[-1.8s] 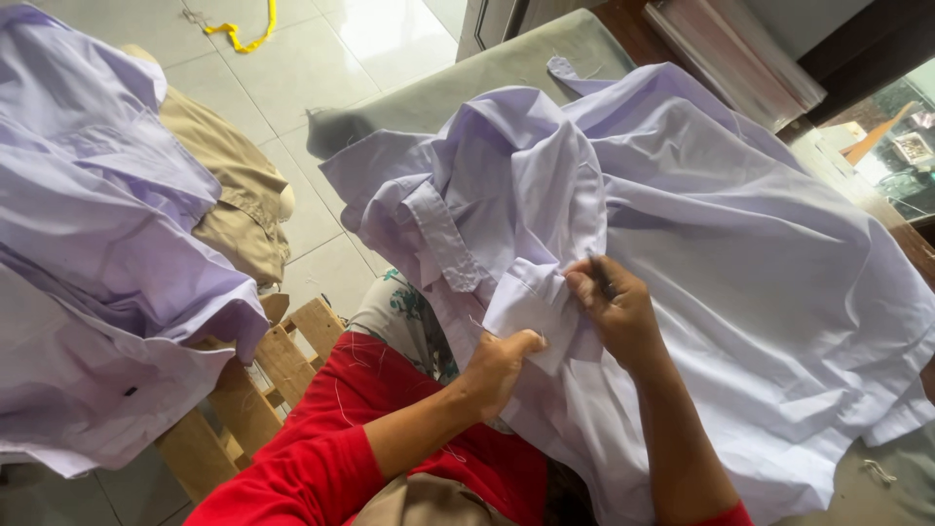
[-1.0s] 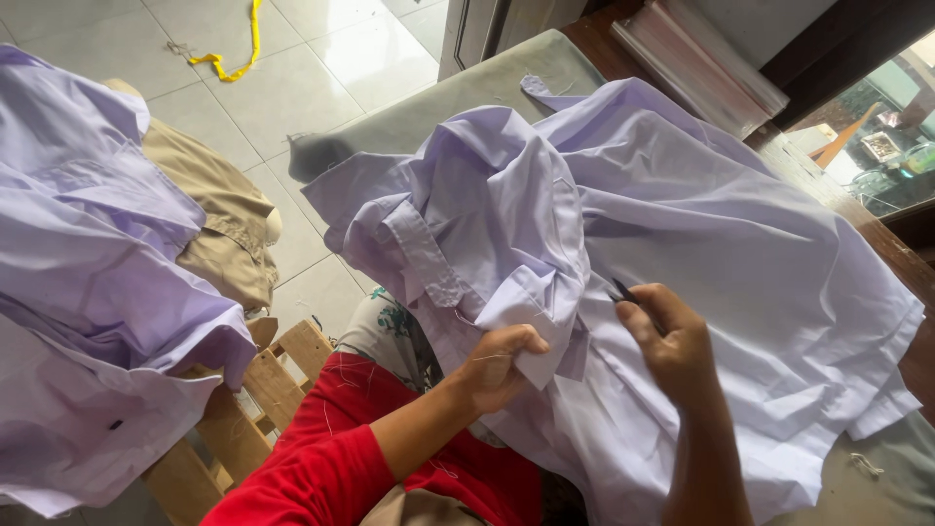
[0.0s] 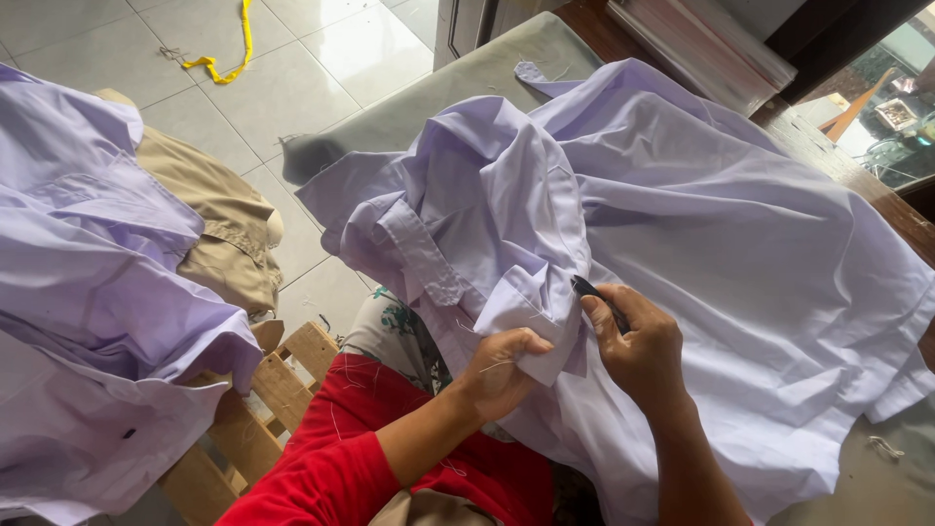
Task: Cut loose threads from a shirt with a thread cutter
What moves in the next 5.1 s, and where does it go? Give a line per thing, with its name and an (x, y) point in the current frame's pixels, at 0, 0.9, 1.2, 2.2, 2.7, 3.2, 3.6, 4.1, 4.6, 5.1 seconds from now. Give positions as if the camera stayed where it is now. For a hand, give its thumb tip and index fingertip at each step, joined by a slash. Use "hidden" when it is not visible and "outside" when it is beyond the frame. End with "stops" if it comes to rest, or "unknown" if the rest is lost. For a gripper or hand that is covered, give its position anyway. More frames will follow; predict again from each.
black thread cutter: (599, 301) (590, 399) (600, 422) (612, 477) (574, 370) (564, 366) (586, 287) (617, 193) (592, 234) (598, 244)
left hand: (546, 347)/(553, 341) (532, 333)/(542, 341) (522, 328)/(547, 340) (509, 325)/(541, 323) (504, 317)/(522, 313) (508, 308)/(524, 306) (541, 226)/(552, 207) (518, 223)/(516, 217) (514, 235)/(513, 232) (552, 252)/(538, 229)
right hand: (585, 298)/(590, 300) (548, 396)/(550, 368) (544, 410)/(557, 404) (570, 475)/(573, 492) (565, 382)/(572, 360) (559, 362)/(561, 347) (567, 278)/(584, 266) (600, 164)/(585, 153) (569, 234)/(563, 248) (574, 254)/(566, 266)

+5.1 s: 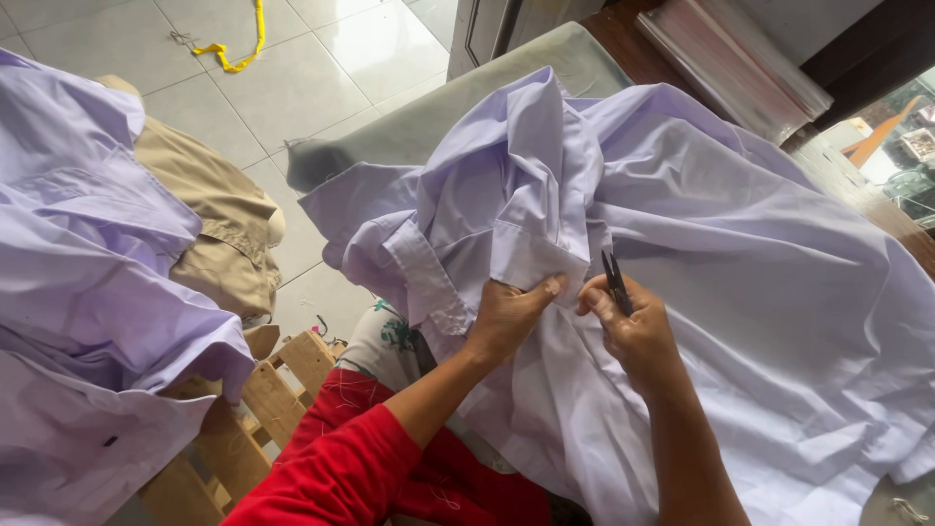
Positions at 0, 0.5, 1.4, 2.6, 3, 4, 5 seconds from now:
black thread cutter: (615, 281) (613, 314) (590, 308) (609, 281) (615, 299) (604, 294) (607, 278)
right hand: (588, 290)/(579, 301) (595, 312)/(601, 309) (573, 301)/(574, 311) (590, 293)/(584, 302) (606, 295)/(608, 299) (594, 290)/(595, 294) (602, 277)/(598, 275)

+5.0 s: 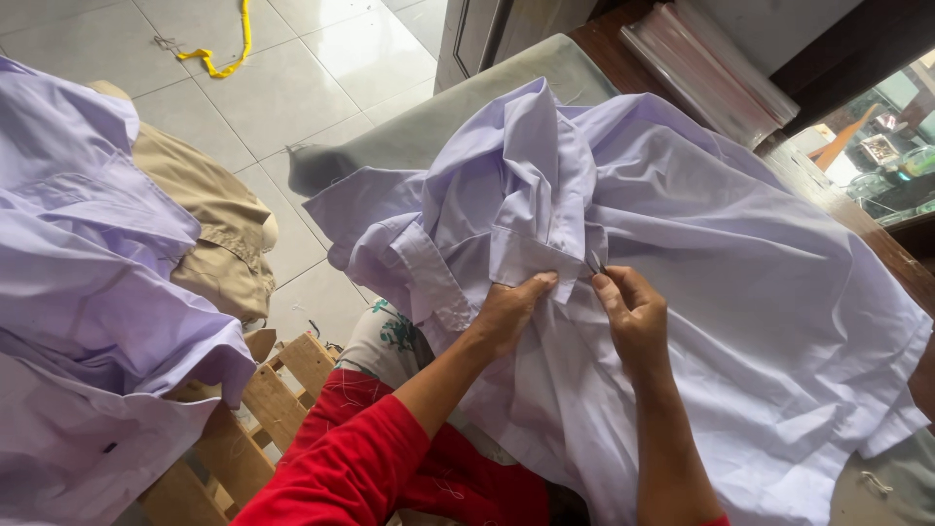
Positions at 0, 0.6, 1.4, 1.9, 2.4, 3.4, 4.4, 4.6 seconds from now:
black thread cutter: (602, 273) (611, 283) (604, 278) (593, 262) (667, 287) (636, 270) (611, 285) (602, 279)
left hand: (560, 275)/(555, 252) (556, 281)/(557, 257) (565, 276)/(562, 251) (565, 280)/(559, 253) (567, 283)/(556, 251) (561, 311)/(534, 327) (557, 237)/(581, 238) (560, 263)/(582, 240)
right hand: (597, 272)/(593, 271) (600, 285)/(602, 276) (595, 275)/(594, 270) (570, 262)/(577, 241) (626, 270)/(631, 311) (597, 280)/(598, 286) (574, 275)/(593, 268) (566, 274)/(584, 256)

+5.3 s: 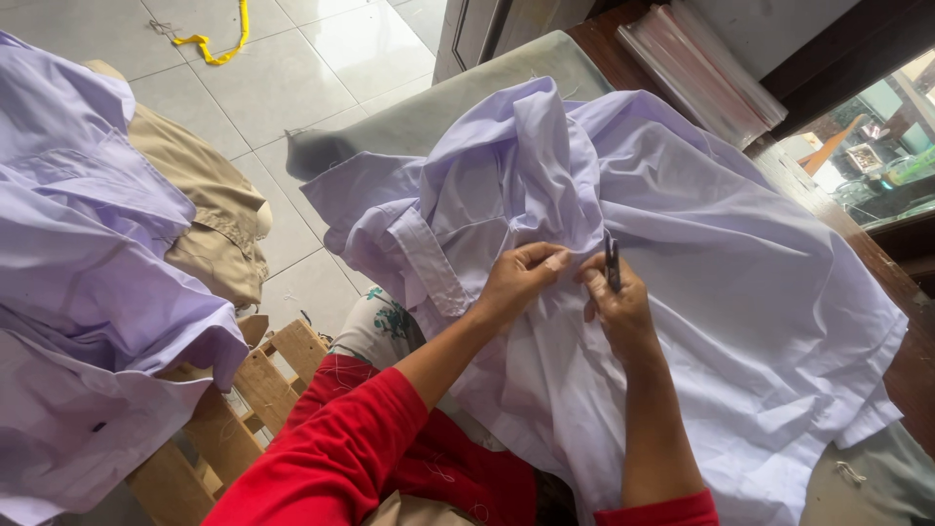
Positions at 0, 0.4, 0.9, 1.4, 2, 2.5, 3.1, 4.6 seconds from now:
black thread cutter: (612, 262) (607, 265) (590, 264) (592, 265) (596, 262) (605, 279) (595, 265) (595, 269)
right hand: (585, 268)/(582, 270) (591, 265)/(597, 257) (582, 260)/(587, 259) (584, 260)/(587, 259) (586, 258)/(591, 257) (579, 266)/(582, 304) (586, 264)/(594, 264) (584, 265)/(593, 266)

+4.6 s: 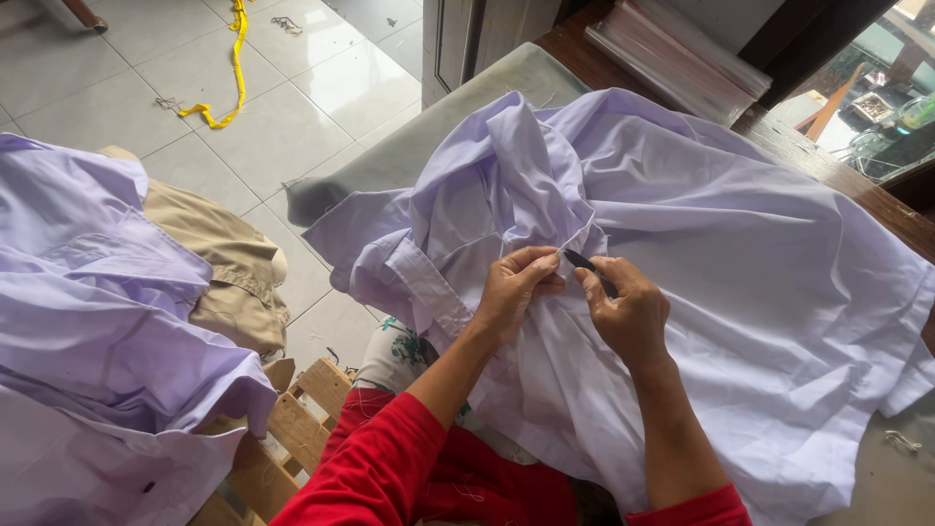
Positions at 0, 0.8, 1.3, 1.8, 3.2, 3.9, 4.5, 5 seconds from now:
black thread cutter: (589, 270) (594, 273) (600, 264) (586, 272) (577, 275) (621, 261) (598, 315) (595, 271)
left hand: (556, 259)/(560, 251) (564, 263)/(567, 254) (536, 247)/(543, 242) (539, 244)/(543, 239) (554, 251)/(557, 245) (558, 254)/(567, 242) (545, 254)/(554, 240) (539, 250)/(546, 239)
right hand: (578, 269)/(587, 267) (569, 260)/(582, 258) (589, 262)/(591, 265) (571, 274)/(582, 266) (560, 277)/(564, 267) (583, 259)/(593, 243) (571, 315)/(568, 317) (579, 276)/(588, 268)

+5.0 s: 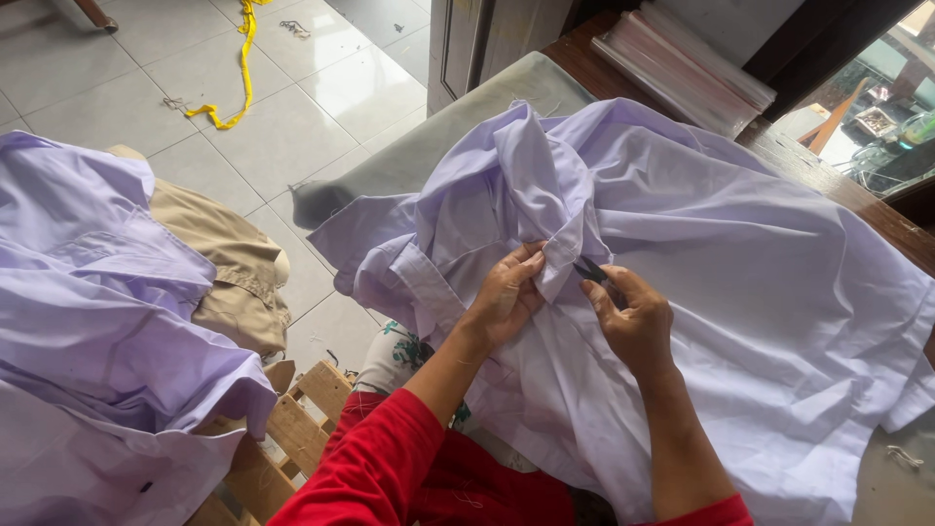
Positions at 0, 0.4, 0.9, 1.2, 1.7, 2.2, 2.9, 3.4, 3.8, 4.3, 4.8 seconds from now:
black thread cutter: (599, 279) (597, 276) (602, 277) (596, 278) (594, 277) (597, 278) (607, 293) (614, 277) (590, 302) (590, 278) (593, 280)
left hand: (543, 257)/(551, 246) (547, 260)/(555, 249) (553, 260)/(562, 251) (558, 261)/(567, 253) (565, 266)/(574, 258) (567, 268)/(577, 258) (561, 268)/(572, 255) (544, 260)/(555, 251) (548, 258)/(554, 257) (543, 252)/(550, 252) (542, 252)/(547, 252)
right hand: (583, 284)/(593, 276) (582, 275)/(587, 274) (586, 279)/(591, 276) (582, 279)/(592, 278) (583, 278)/(591, 278) (586, 273)/(594, 281) (592, 296)/(584, 301) (581, 277)/(584, 260) (572, 292)/(565, 289) (580, 278)/(589, 273) (584, 276)/(591, 275)

